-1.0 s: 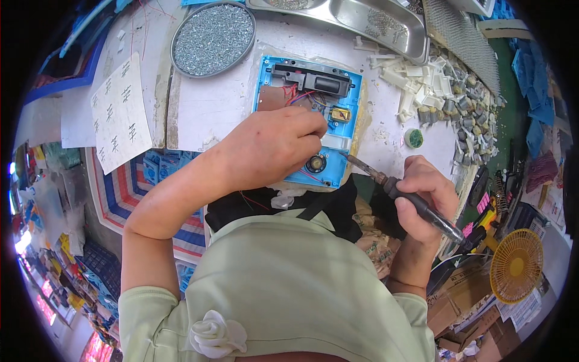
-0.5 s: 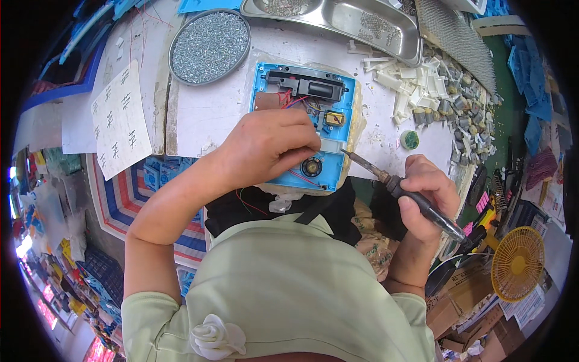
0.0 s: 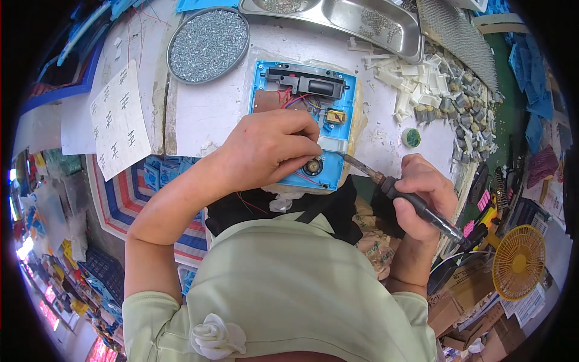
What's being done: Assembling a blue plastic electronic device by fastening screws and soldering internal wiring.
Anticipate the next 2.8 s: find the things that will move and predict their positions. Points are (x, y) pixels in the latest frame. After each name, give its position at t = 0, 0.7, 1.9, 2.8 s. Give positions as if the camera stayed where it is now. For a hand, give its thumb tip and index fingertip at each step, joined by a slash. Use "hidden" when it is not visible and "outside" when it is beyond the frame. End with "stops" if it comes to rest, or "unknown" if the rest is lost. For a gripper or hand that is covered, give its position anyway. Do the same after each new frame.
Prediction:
black soldering iron: (404, 195) (391, 197) (428, 202) hidden
left hand: (303, 158)/(313, 151) (302, 159)/(305, 153) (297, 163)/(302, 154) (350, 192)/(370, 177)
right hand: (393, 200)/(401, 184) (378, 201)/(384, 186) (426, 203)/(434, 189) (489, 243)/(491, 231)

